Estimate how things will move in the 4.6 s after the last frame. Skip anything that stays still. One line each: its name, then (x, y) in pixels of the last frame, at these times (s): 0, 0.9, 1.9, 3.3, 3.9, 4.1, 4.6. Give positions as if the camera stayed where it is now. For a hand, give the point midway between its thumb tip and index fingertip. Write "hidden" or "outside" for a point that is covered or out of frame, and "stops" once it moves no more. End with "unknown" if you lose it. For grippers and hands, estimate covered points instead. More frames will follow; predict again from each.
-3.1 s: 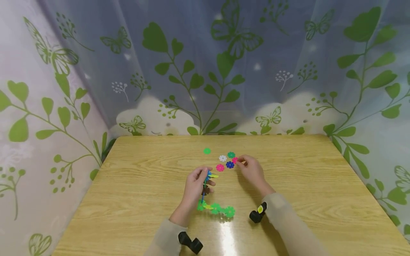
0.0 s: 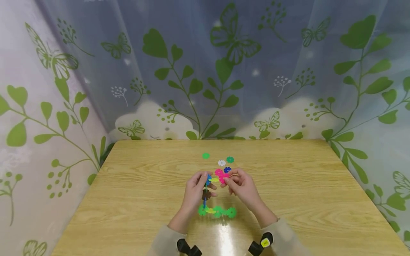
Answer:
pink snowflake disc: (224, 178) (219, 182) (215, 178) (211, 175) stops
right hand: (225, 175) (221, 180) (223, 175) (227, 167) (227, 168) (228, 167) (231, 169)

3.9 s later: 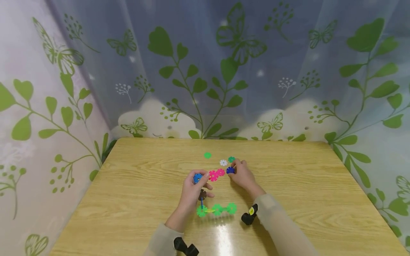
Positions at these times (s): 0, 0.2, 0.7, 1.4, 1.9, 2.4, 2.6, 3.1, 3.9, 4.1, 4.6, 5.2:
dark blue snowflake disc: (231, 171) (231, 171) (233, 173) (228, 174) (225, 176) (225, 176) (225, 177) (224, 179) (222, 179) (221, 179) (218, 177) (217, 177)
right hand: (229, 168) (230, 167) (233, 169) (229, 171) (227, 173) (225, 174) (226, 176) (225, 177) (226, 175) (226, 174) (226, 167) (221, 169)

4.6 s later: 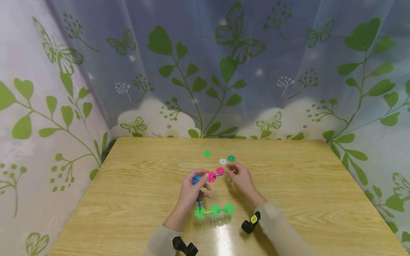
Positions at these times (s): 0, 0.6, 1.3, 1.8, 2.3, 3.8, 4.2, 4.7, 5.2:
pink snowflake disc: (220, 171) (220, 170) (221, 172) (227, 172) (228, 173) (224, 180) stops
left hand: (209, 171) (208, 171) (207, 172) (207, 172) (207, 171) (208, 174) (208, 174) (211, 176) (213, 178)
right hand: (225, 166) (220, 167) (221, 170) (225, 167) (227, 167) (223, 175) stops

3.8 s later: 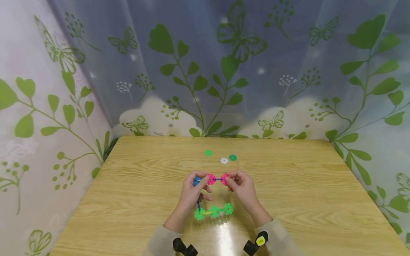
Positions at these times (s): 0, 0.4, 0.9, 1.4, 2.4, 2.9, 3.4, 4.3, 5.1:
multicolored snowflake disc assembly: (201, 198) (200, 197) (203, 198) (202, 201) (200, 208) (204, 211) stops
pink snowflake disc: (211, 179) (211, 179) (214, 180) (211, 183) (203, 186) stops
dark blue snowflake disc: (218, 179) (217, 179) (221, 179) (218, 181) (212, 183) (209, 178) hidden hidden hidden
pink snowflake disc: (225, 179) (224, 179) (228, 176) (226, 178) (217, 179) (212, 174) (209, 172) stops
right hand: (224, 174) (224, 173) (228, 170) (225, 172) (227, 169) (234, 160) (236, 153) (231, 157) (233, 160)

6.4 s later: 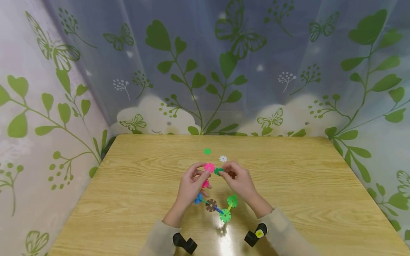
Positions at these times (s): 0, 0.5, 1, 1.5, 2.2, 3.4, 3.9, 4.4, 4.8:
multicolored snowflake disc assembly: (211, 205) (214, 205) (217, 206) (218, 206) (222, 207) (213, 207) (209, 206) stops
right hand: (220, 170) (220, 171) (219, 172) (218, 172) (219, 172) (219, 171) (224, 165) (226, 158) (225, 155)

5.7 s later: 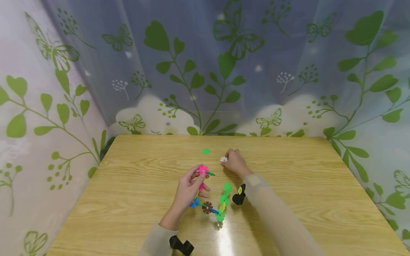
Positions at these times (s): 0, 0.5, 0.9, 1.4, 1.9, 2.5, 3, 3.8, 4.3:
white snowflake disc: (224, 159) (222, 158) (221, 161) (220, 165) (218, 168) (218, 167) (217, 169) (212, 171) (212, 173)
right hand: (223, 158) (221, 156) (220, 158) (220, 162) (219, 165) (218, 164) (216, 168) (214, 171) (213, 171)

